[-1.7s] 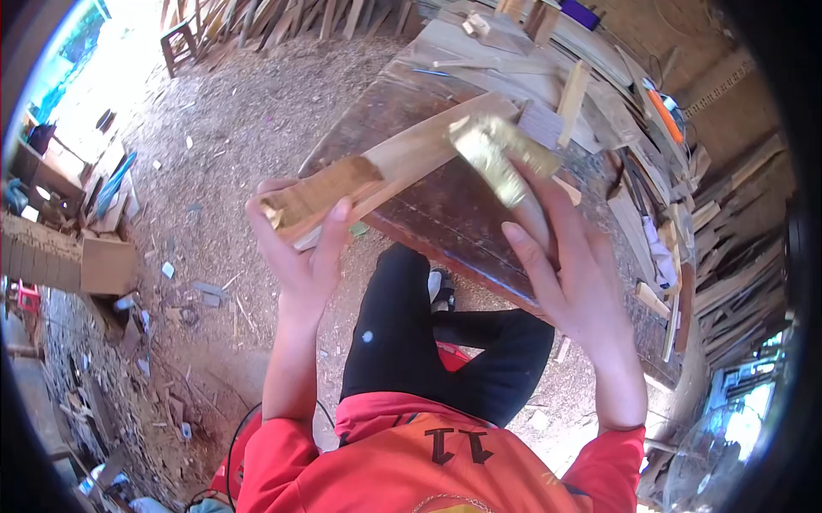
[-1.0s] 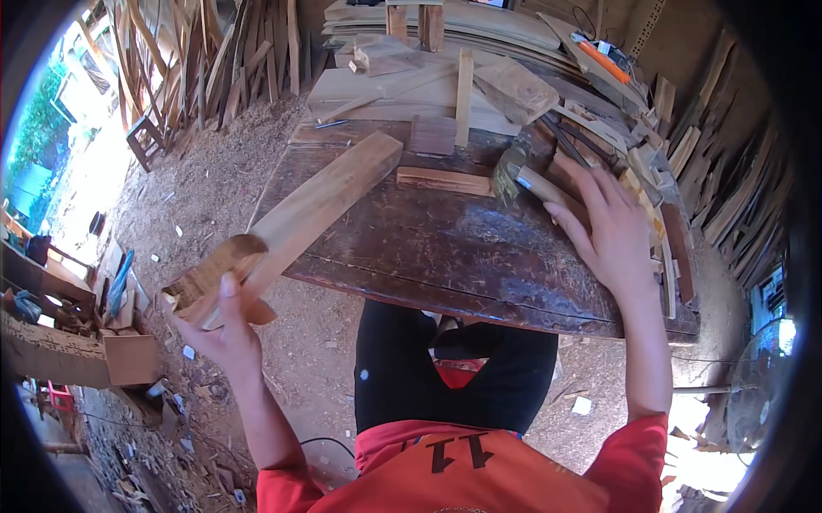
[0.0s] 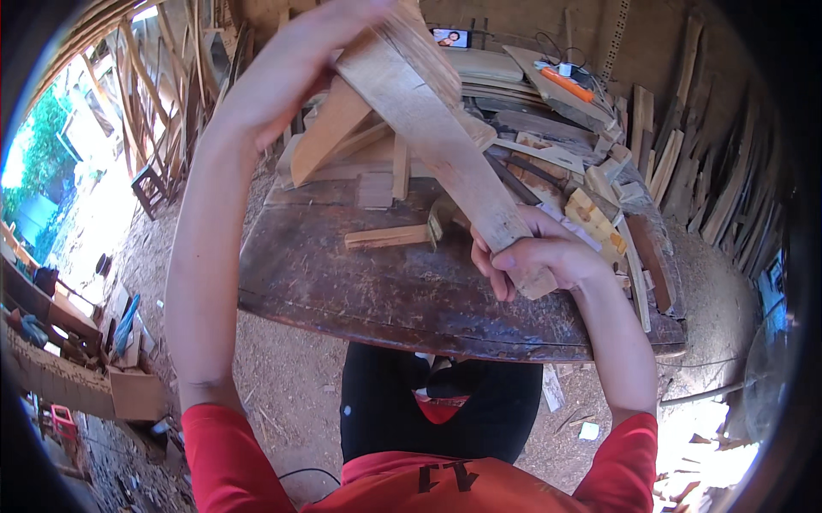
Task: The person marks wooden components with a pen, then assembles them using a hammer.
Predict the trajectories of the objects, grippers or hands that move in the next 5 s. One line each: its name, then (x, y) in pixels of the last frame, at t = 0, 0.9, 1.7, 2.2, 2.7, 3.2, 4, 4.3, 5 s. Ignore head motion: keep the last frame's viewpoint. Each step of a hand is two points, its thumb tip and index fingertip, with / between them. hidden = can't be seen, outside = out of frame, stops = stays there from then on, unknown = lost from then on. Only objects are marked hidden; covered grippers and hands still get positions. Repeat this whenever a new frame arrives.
wooden assembly with curved side pieces: (424, 128) (440, 137) (499, 121) (525, 101) (540, 144) (546, 150) (449, 92) (383, 104) (450, 79)
left hand: outside/(383, 18) (481, 149)/(503, 168) (511, 182)/(510, 164) (517, 203)/(493, 140) (508, 199)/(493, 157) (505, 182)/(496, 149) (456, 138)/(451, 112) (351, 79)/(379, 71) (439, 108)/(441, 103)
right hand: (508, 265)/(485, 245) (520, 272)/(472, 281) (504, 246)/(485, 240) (502, 238)/(496, 188) (510, 225)/(511, 171) (512, 222)/(503, 188) (635, 190)/(618, 182) (627, 220)/(611, 225) (550, 250)/(553, 237)

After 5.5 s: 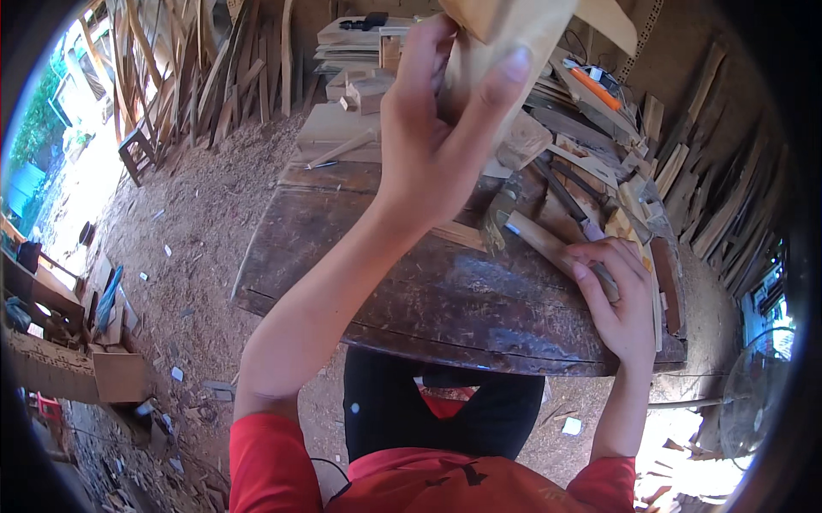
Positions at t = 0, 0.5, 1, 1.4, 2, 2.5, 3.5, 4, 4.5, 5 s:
wooden assembly with curved side pieces: (501, 38) (466, 100) (507, 90) (503, 142) (484, 148) (457, 140) (514, 181) (526, 190) (580, 219) (540, 173)
left hand: (508, 53)/(476, 28) (439, 19)/(470, 27) (498, 94)/(518, 109) (509, 177)/(523, 151) (439, 110)/(516, 115) (419, 75)/(496, 109) (504, 115)/(542, 139) (497, 136)/(541, 140) (542, 211)/(582, 159) (526, 135)/(556, 132)
right hand: (585, 269)/(586, 254) (561, 261)/(561, 243) (555, 262)/(557, 238) (574, 264)/(574, 237) (548, 309)/(552, 286) (564, 267)/(569, 256) (557, 263)/(559, 257) (554, 260)/(554, 242) (555, 255)/(556, 224) (555, 252)/(562, 224)

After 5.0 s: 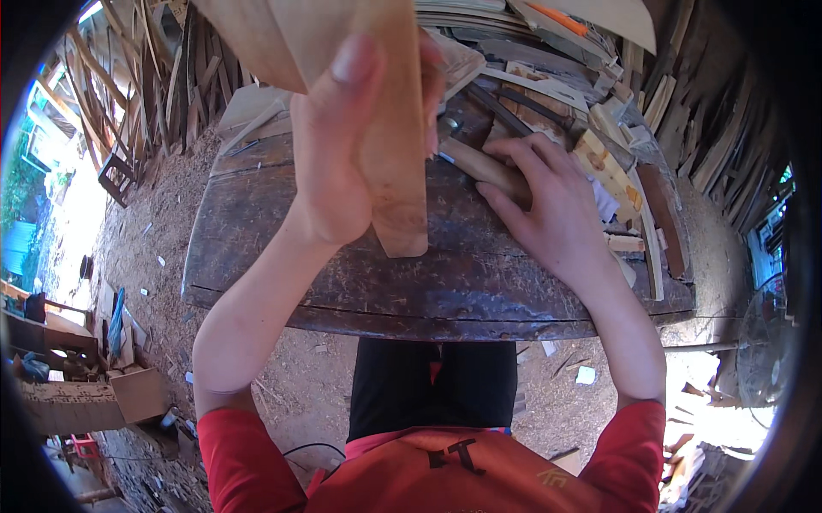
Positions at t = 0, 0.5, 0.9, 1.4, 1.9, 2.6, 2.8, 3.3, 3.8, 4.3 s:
wooden assembly with curved side pieces: (389, 83) (374, 36) (369, 31) (391, 45) (390, 41) (406, 43) (413, 47) (417, 43) (412, 46) (404, 54)
left hand: (306, 43)/(423, 31) (355, 71)/(434, 44) (378, 75)/(431, 43) (420, 108)/(450, 67) (414, 111)/(457, 79) (406, 108)/(460, 83) (412, 104)/(456, 87) (415, 101)/(457, 90) (416, 107)/(457, 82) (420, 116)/(459, 88)
right hand: (503, 190)/(506, 155) (498, 196)/(504, 155) (488, 210)/(488, 168) (485, 217)/(481, 173) (482, 222)/(478, 180) (483, 220)/(475, 179) (483, 220)/(478, 179) (484, 219)/(478, 178) (484, 221)/(479, 177) (500, 196)/(506, 156)

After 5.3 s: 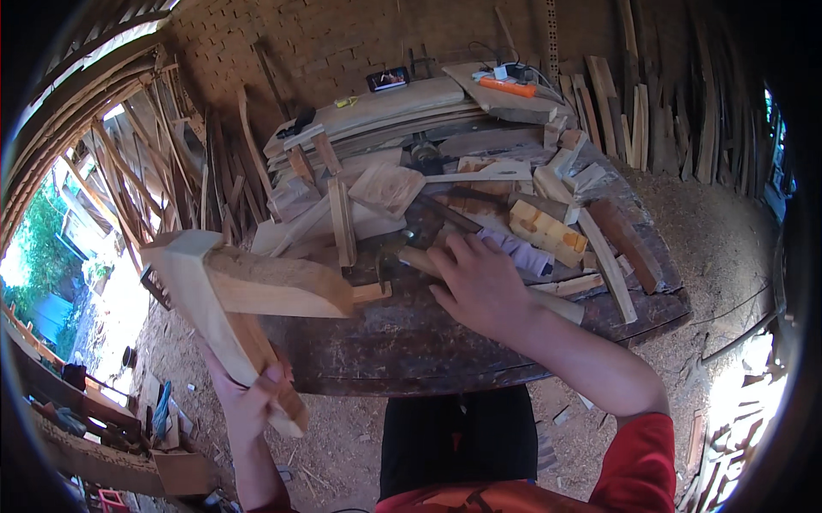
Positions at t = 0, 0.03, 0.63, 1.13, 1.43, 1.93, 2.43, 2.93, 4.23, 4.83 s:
wooden assembly with curved side pieces: (231, 327) (234, 331) (265, 369) (249, 418) (265, 413) (266, 414) (279, 412) (280, 402) (298, 373) (307, 370)
left hand: (275, 374)/(247, 326) (272, 375)/(247, 328) (271, 403)/(256, 388) (225, 425)/(261, 414) (245, 424)/(278, 411) (243, 419)/(281, 411) (268, 424)/(300, 406) (274, 430)/(302, 396) (256, 495)/(251, 510) (238, 497)/(233, 511)
right hand: (443, 289)/(444, 258) (443, 290)/(445, 259) (441, 286)/(434, 249) (436, 280)/(428, 243) (441, 271)/(429, 241) (444, 268)/(427, 238) (348, 404)/(334, 361) (336, 452)/(319, 395) (372, 436)/(359, 375) (372, 435)/(363, 370)

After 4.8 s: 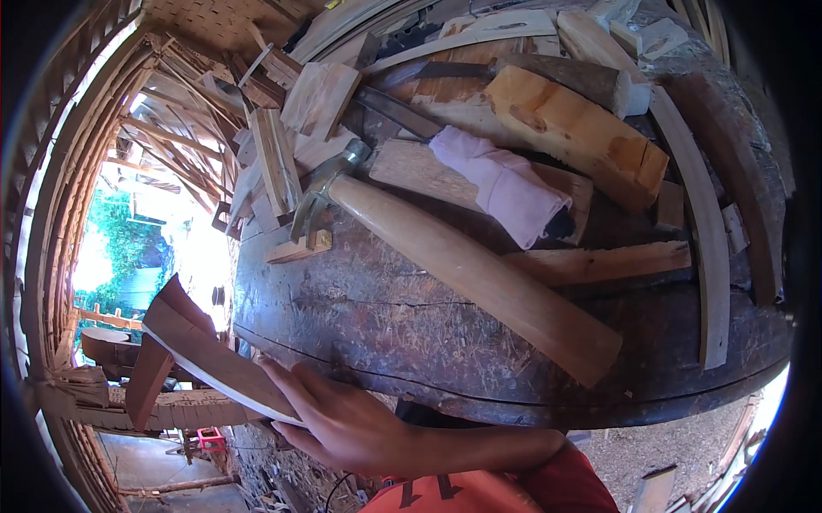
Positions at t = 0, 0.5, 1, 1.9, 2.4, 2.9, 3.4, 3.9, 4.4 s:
wooden assembly with curved side pieces: (212, 363) (211, 361) (189, 352) (188, 287) (161, 302) (227, 301) (267, 307) (248, 329) (265, 323)
blue and clear ballpoint pen: hidden hidden (263, 391) (215, 348) (147, 285) (106, 411) (138, 448) (183, 384) (208, 383)
left hand: (269, 431)/(267, 443) (258, 434)/(256, 445) (257, 401)/(263, 414) (207, 381)/(235, 364) (177, 343)/(201, 339) (250, 357)/(243, 318) (252, 331)/(289, 292) (259, 366)/(251, 320) (279, 352)/(264, 319)
right hand: (293, 426)/(282, 356) (290, 423)/(282, 352) (267, 419)/(254, 344) (243, 365)/(220, 322) (214, 385)/(178, 322) (98, 404)/(148, 389) outside/(179, 438) (166, 399)/(187, 337) (208, 366)/(207, 355)

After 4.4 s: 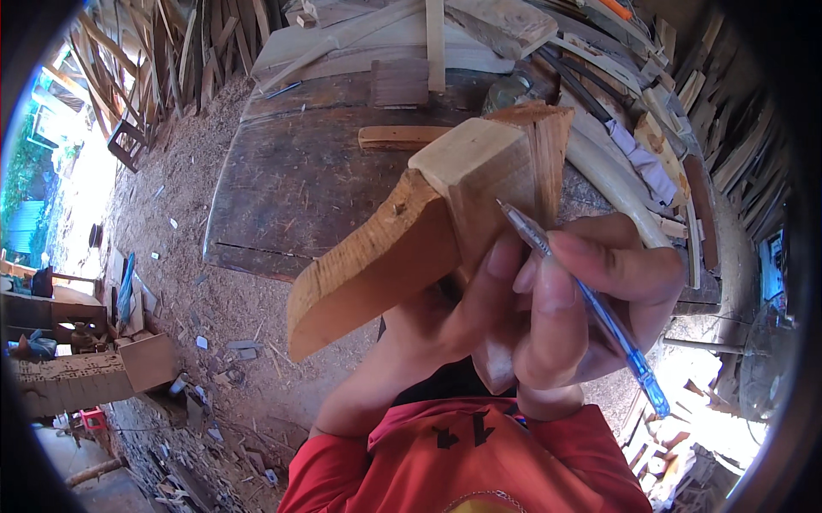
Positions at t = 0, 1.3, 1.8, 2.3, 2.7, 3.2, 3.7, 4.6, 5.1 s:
wooden assembly with curved side pieces: (482, 218) (436, 220) (436, 220) (431, 222) (436, 220) (432, 221) (442, 223) (439, 223) (432, 225)
blue and clear ballpoint pen: (584, 298) (586, 316) (586, 317) (584, 316) (588, 309) (586, 316) stops
left hand: (514, 259)/(509, 209) (459, 256)/(450, 207) (463, 258)/(449, 201) (455, 261)/(445, 205) (465, 266)/(461, 206) (457, 265)/(447, 205) (465, 268)/(465, 215) (462, 264)/(458, 206) (456, 263)/(445, 207)
right hand: (546, 271)/(586, 240) (516, 265)/(564, 242) (518, 253)/(561, 244) (509, 267)/(554, 247) (512, 255)/(559, 251) (507, 262)/(551, 262) (499, 264)/(540, 265) (516, 260)/(555, 260) (517, 278)/(558, 248)

